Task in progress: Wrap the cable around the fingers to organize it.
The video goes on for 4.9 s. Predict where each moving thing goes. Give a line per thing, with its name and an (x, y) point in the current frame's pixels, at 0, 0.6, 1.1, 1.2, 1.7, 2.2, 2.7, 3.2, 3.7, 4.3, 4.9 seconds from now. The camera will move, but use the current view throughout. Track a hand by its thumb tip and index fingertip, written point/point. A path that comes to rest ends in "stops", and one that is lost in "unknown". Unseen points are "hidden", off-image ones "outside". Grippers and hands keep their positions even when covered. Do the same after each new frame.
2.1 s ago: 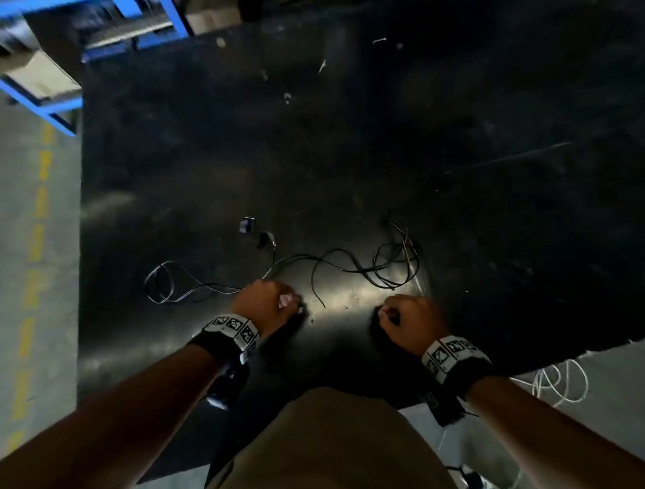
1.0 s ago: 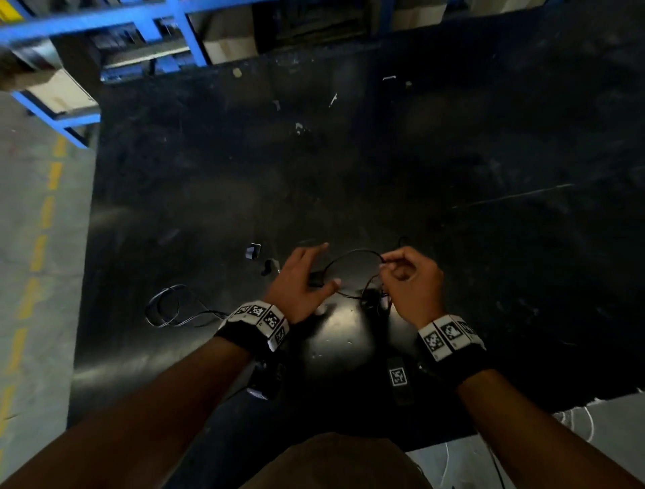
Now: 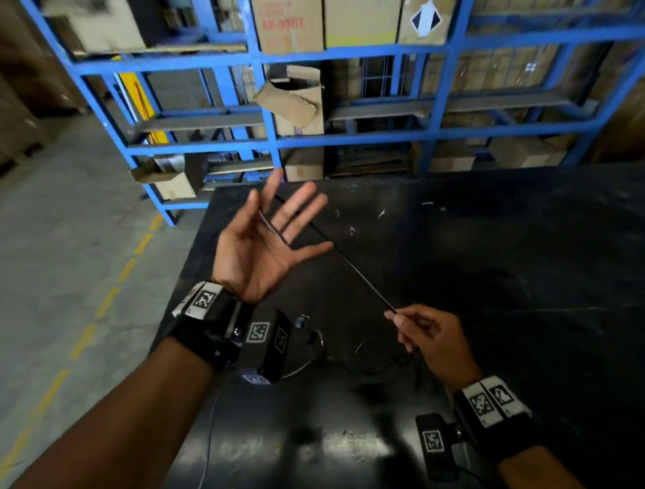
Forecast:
black cable: (328, 247) (261, 219) (315, 287) (321, 295) (282, 221) (253, 208) (305, 265) (298, 296) (271, 228) (249, 208) (191, 161)
left hand: (261, 198)/(288, 177) (192, 151)/(217, 130) (319, 275)/(327, 288) (325, 293)/(340, 301) (257, 178)/(307, 161) (236, 161)/(268, 149) (304, 269)/(322, 274) (301, 261)/(346, 266) (241, 180)/(282, 159) (208, 159)/(236, 138) (153, 106)/(179, 88)
right hand: (396, 318)/(389, 317) (421, 323)/(414, 318) (422, 223)/(411, 217) (420, 200)/(411, 195) (344, 253)/(338, 246) (341, 283)/(334, 276) (340, 232)/(332, 221) (313, 258)/(299, 257) (316, 284)/(300, 290) (302, 313)/(285, 308) (317, 327)/(318, 333)

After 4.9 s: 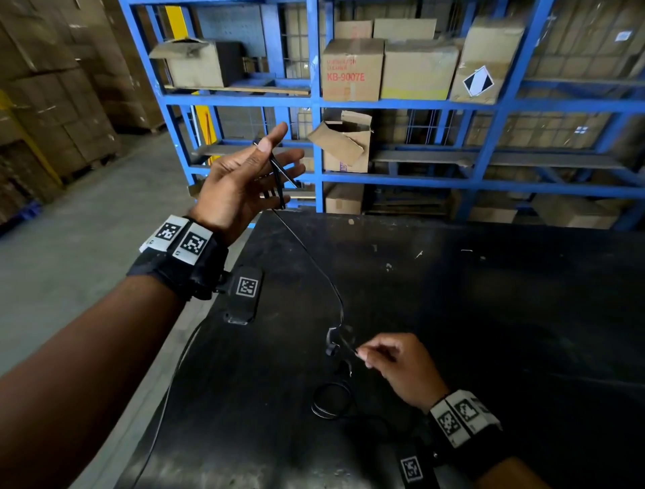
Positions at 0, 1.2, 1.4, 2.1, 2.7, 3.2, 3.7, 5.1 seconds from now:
black cable: (279, 190) (275, 192) (276, 198) (316, 285) (295, 203) (288, 241) (313, 298) (316, 282)
left hand: (266, 146)/(286, 134) (268, 161)/(292, 153) (270, 169)/(293, 165) (315, 260)/(346, 274) (267, 160)/(314, 153) (293, 216)/(296, 234) (311, 266)/(342, 286) (303, 247)/(346, 261)
right hand: (360, 353)/(361, 359) (326, 268)/(320, 275) (335, 268)/(334, 274) (336, 246)/(335, 238) (331, 272)/(313, 271) (329, 284)/(334, 289) (336, 248)/(329, 236) (334, 230)/(327, 226)

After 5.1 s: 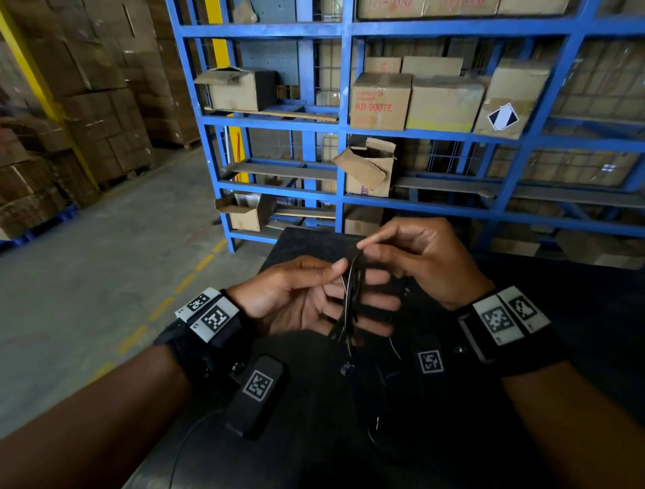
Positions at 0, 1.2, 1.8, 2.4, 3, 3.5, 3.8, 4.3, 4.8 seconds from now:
black cable: (350, 297) (341, 298) (308, 225) (343, 297) (296, 211) (256, 182) (245, 165) (309, 205) (311, 223)
left hand: (341, 264)/(378, 280) (335, 261)/(371, 281) (291, 194)/(323, 188) (343, 267)/(368, 286) (278, 172)/(321, 170) (232, 156)/(259, 150) (216, 136)/(247, 128) (288, 174)/(320, 172) (291, 190)/(325, 189)
right hand: (370, 250)/(362, 246) (365, 252)/(359, 242) (341, 306)/(330, 292) (359, 258)/(357, 249) (349, 309)/(337, 310) (349, 386)/(337, 386) (386, 438)/(374, 443) (329, 283)/(321, 245) (273, 266)/(282, 244)

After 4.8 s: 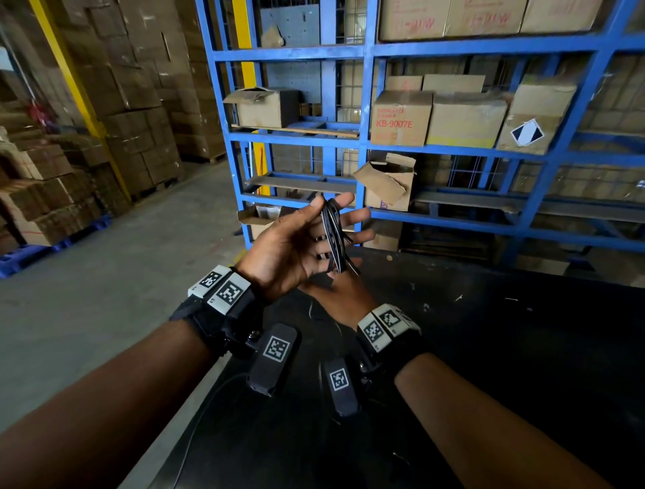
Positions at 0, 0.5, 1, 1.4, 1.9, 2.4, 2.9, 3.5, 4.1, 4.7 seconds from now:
black cable: (335, 237) (290, 213) (318, 280) (332, 307) (305, 246) (329, 312) (322, 284) (331, 312) (332, 337) (336, 314)
left hand: (317, 205)/(349, 205) (274, 187)/(299, 185) (320, 252)/(339, 261) (335, 270)/(374, 284) (294, 215)/(324, 212) (342, 283)/(354, 325) (303, 250)/(345, 256) (342, 292)/(347, 318) (338, 296)/(363, 330) (322, 280)/(348, 298)
right hand: (297, 276)/(306, 256) (338, 297)/(324, 297) (352, 264)/(355, 264) (355, 259)/(346, 251) (341, 327)/(329, 325) (357, 290)/(352, 280) (358, 311)/(347, 294) (345, 329)/(335, 332) (371, 302)/(363, 293) (349, 316)/(347, 289)

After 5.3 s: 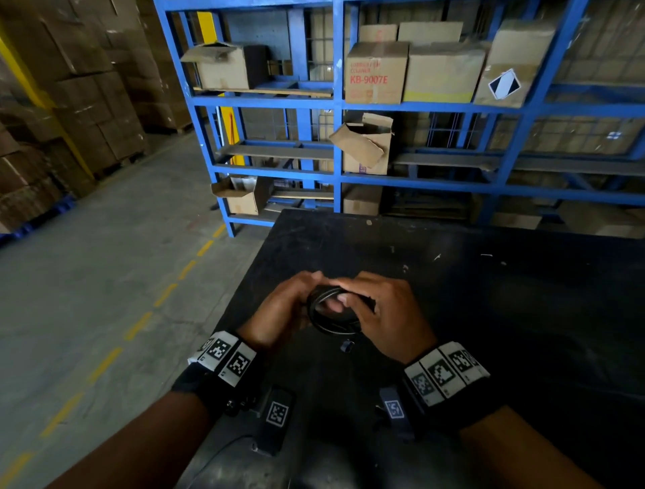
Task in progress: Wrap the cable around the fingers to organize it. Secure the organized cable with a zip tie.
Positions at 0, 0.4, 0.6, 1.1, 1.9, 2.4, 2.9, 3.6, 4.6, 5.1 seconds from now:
black cable: (335, 311) (345, 344) (348, 351) (341, 415) (341, 399) (350, 349) (376, 310) (376, 315) (374, 321) (382, 345)
black cable tie strap: (381, 414) (381, 414) (381, 414) (381, 415) (382, 416) (399, 365) (380, 317) (380, 296) (378, 300) (386, 324)
left hand: (322, 277)/(335, 297) (326, 315)/(330, 322) (327, 323)/(332, 332) (339, 389)/(339, 395) (336, 375)/(329, 386) (344, 335)/(341, 342) (369, 296)/(367, 303) (371, 299)/(367, 281) (367, 302)/(366, 307) (378, 326)/(374, 335)
right hand: (345, 293)/(331, 278) (346, 327)/(342, 309) (353, 336)/(354, 318) (354, 401)/(344, 385) (384, 415)/(392, 406) (399, 371)/(395, 359) (377, 320)/(377, 317) (377, 317)/(374, 303) (386, 327)/(384, 319) (388, 327)/(390, 322)

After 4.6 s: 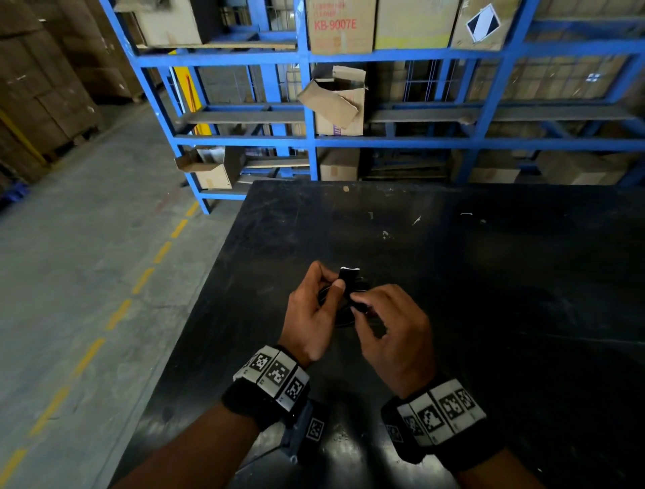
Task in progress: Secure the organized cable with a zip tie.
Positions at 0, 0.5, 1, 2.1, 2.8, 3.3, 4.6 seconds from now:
black cable: (346, 302) (356, 328) (348, 310) (352, 330) (335, 355) (295, 341) (311, 317)
black cable tie strap: (349, 279) (358, 305) (354, 285) hidden (324, 377) (289, 360) (303, 335)
black cable tie strap: (328, 319) (328, 319) (328, 319) (328, 319) (328, 319) (328, 319) (326, 337)
left hand: (338, 281)/(337, 288) (351, 307)/(347, 317) (337, 284)/(336, 297) (350, 298)/(356, 301) (328, 330)/(329, 338) (281, 325)/(277, 335) (295, 301)/(296, 311)
right hand: (359, 308)/(356, 299) (362, 307)/(364, 302) (360, 307)/(373, 264) (346, 321)/(355, 307) (344, 344)/(347, 332) (337, 320)/(339, 319) (325, 345)/(320, 337)

